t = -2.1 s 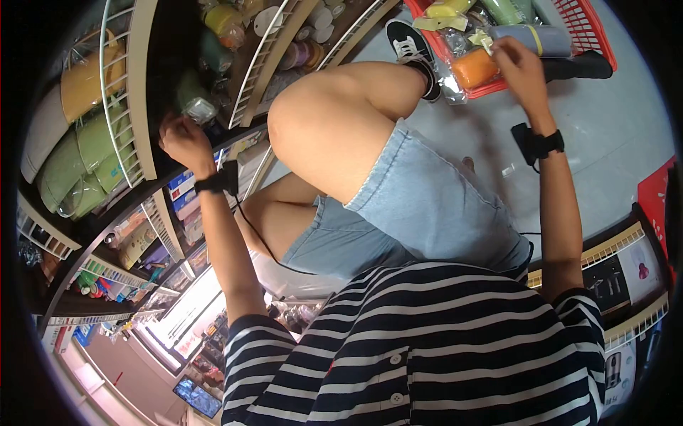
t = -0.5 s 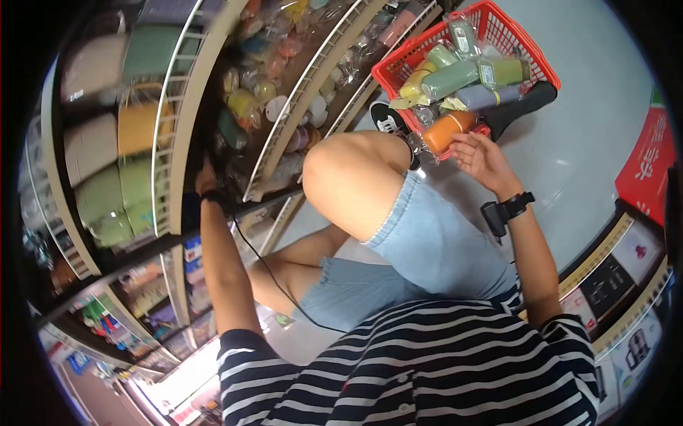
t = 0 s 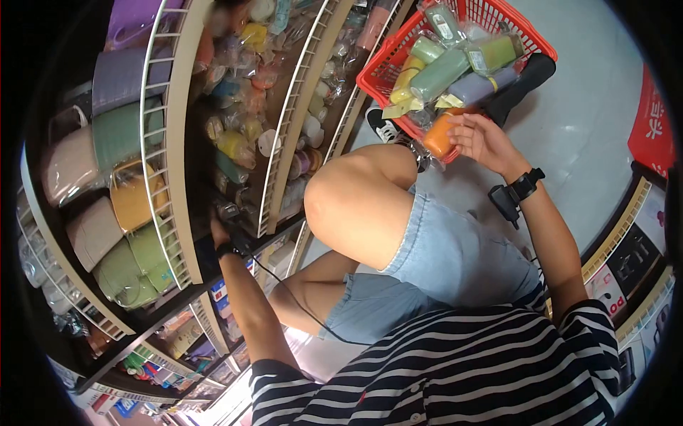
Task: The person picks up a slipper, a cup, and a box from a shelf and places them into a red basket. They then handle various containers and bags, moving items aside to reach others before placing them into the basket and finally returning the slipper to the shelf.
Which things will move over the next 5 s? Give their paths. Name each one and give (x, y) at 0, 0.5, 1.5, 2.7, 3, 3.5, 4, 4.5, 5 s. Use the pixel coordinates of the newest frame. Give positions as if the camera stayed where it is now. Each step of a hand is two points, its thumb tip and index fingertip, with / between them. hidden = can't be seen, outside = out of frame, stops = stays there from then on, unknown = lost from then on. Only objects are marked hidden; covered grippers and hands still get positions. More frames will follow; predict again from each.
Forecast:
dark green bottle in plastic wrap: (226, 211) (222, 178) (228, 188) (238, 247) (292, 232) (473, 69) (451, 45) stops
brown bottle in plastic wrap: hidden hidden hidden (276, 209) (280, 169) (400, 56) stops
amber and mint bottle pair in plastic wrap: hidden hidden hidden hidden hidden hidden (239, 161) (252, 211) (315, 193)
left hand: (208, 205)/(220, 197) (212, 187)/(224, 189) (216, 184)/(224, 179) (237, 292)/(243, 264) (277, 338)/(185, 230) (231, 198)/(228, 189) (248, 172)/(220, 150) (225, 210)/(237, 204) (332, 292)/(269, 230)
right hand: (468, 115)/(450, 121) (477, 124)/(459, 127) (463, 132)/(452, 141) (365, 225)/(346, 173) (329, 291)/(301, 195) (493, 51)/(465, 52) (508, 54)/(505, 55) (460, 131)/(454, 123) (329, 235)/(319, 172)

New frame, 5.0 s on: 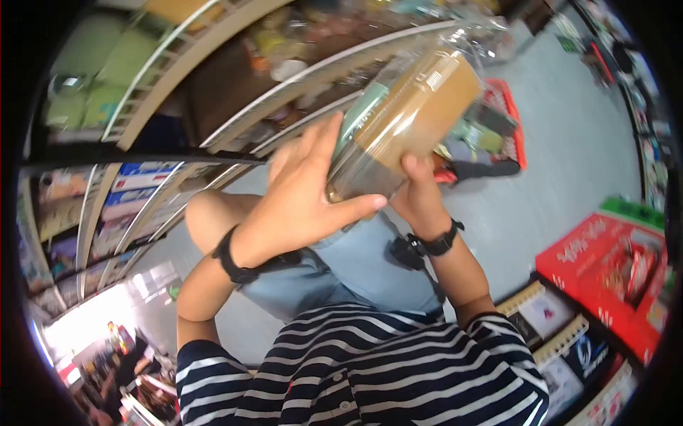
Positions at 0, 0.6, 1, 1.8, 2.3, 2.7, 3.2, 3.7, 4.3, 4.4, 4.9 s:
amber and mint bottle pair in plastic wrap: (406, 122) (499, 94) (501, 99) (347, 134) hidden hidden hidden hidden hidden hidden hidden
dark grey cleaning cloth: (480, 169) (480, 169) (480, 169) (477, 172) (403, 198) (206, 170) (208, 221) (211, 209) (203, 122) (219, 117) (223, 120)
left hand: (369, 205)/(340, 117) (244, 220)/(240, 184) (250, 230)/(249, 198) (306, 144)/(305, 128) (302, 188)/(310, 144) (213, 137)/(221, 129) (245, 178)/(241, 171) (176, 168)/(187, 166) (276, 213)/(281, 195) (263, 224)/(269, 207) (241, 221)/(246, 204)
right hand: (408, 154)/(391, 114) (494, 110)/(494, 83) (492, 121)/(492, 98) (484, 166)/(485, 167) (478, 138)/(483, 132) (241, 101)/(241, 82) (248, 137)/(231, 160) (246, 122)/(236, 135) (200, 95)/(196, 92) (224, 104)/(219, 105) (227, 108)/(223, 98)

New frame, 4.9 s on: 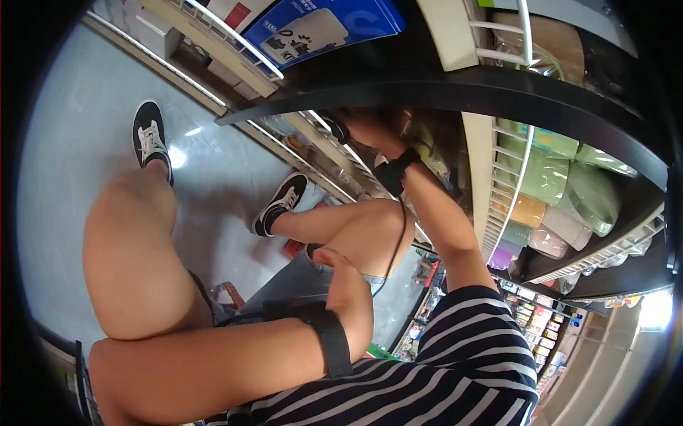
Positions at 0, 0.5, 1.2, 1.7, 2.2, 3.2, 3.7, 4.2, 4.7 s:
dark grey cleaning cloth: (341, 125) (336, 119) (349, 107) (348, 118) (363, 116) (364, 117) (365, 90) (341, 112) (360, 94)
left hand: (337, 299)/(334, 277) (341, 297)/(338, 275) (345, 301)/(342, 280) (347, 305)/(340, 285) (345, 302)/(339, 283) (321, 293)/(335, 271) (343, 281)/(342, 262) (333, 278)/(334, 267) (332, 278)/(335, 264)
right hand: (337, 103)/(343, 86) (338, 89)/(339, 76) (340, 73)/(340, 62) (339, 94)/(356, 67) (355, 102)/(361, 80) (360, 91)/(359, 75) (356, 92)/(354, 85) (340, 107)/(341, 88) (355, 99)/(353, 93)

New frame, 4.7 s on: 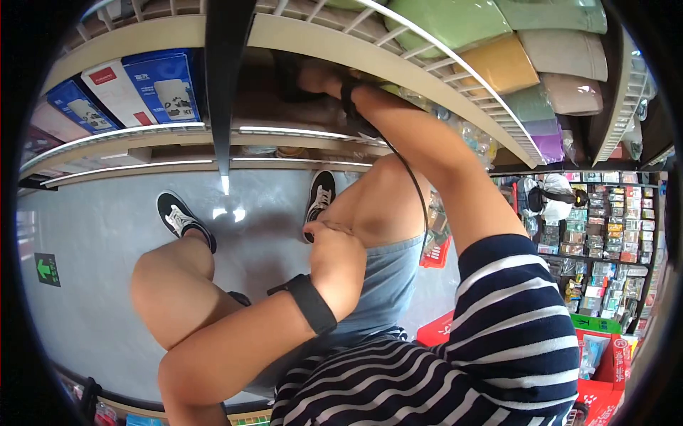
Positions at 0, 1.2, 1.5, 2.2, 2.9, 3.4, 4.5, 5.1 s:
dark grey cleaning cloth: (293, 80) (307, 104) (300, 111) (317, 121) (280, 128) (295, 97) (293, 99) (320, 93)
left hand: (336, 255)/(336, 241) (344, 259)/(339, 243) (335, 256)/(329, 239) (328, 268)/(340, 240) (334, 272)/(341, 245) (339, 263)/(338, 237) (326, 248)/(337, 221) (331, 253)/(340, 229)
right hand: (295, 86)/(294, 83) (306, 112)/(300, 88) (295, 124)/(280, 106) (304, 120)/(297, 100) (252, 119)/(250, 103) (272, 93)/(260, 73) (277, 122)/(259, 100) (315, 79)/(308, 59)

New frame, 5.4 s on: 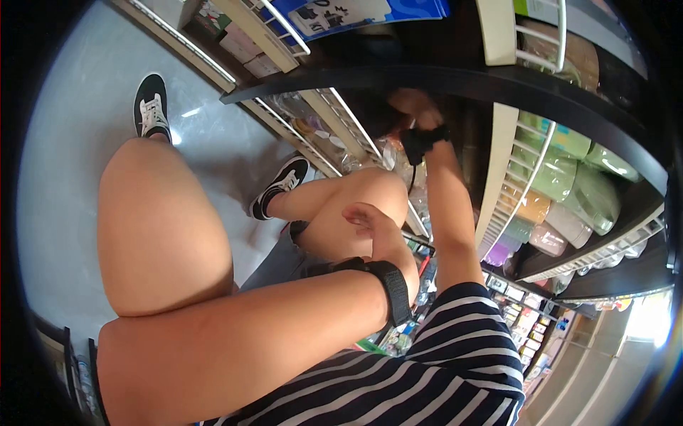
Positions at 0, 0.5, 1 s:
dark grey cleaning cloth: (374, 112) (384, 106) (370, 83)
left hand: (352, 263)/(356, 249) (347, 266)/(361, 244) (397, 246)/(390, 242)
right hand: (372, 99)/(378, 69) (384, 77)/(388, 58) (381, 72)/(387, 57)

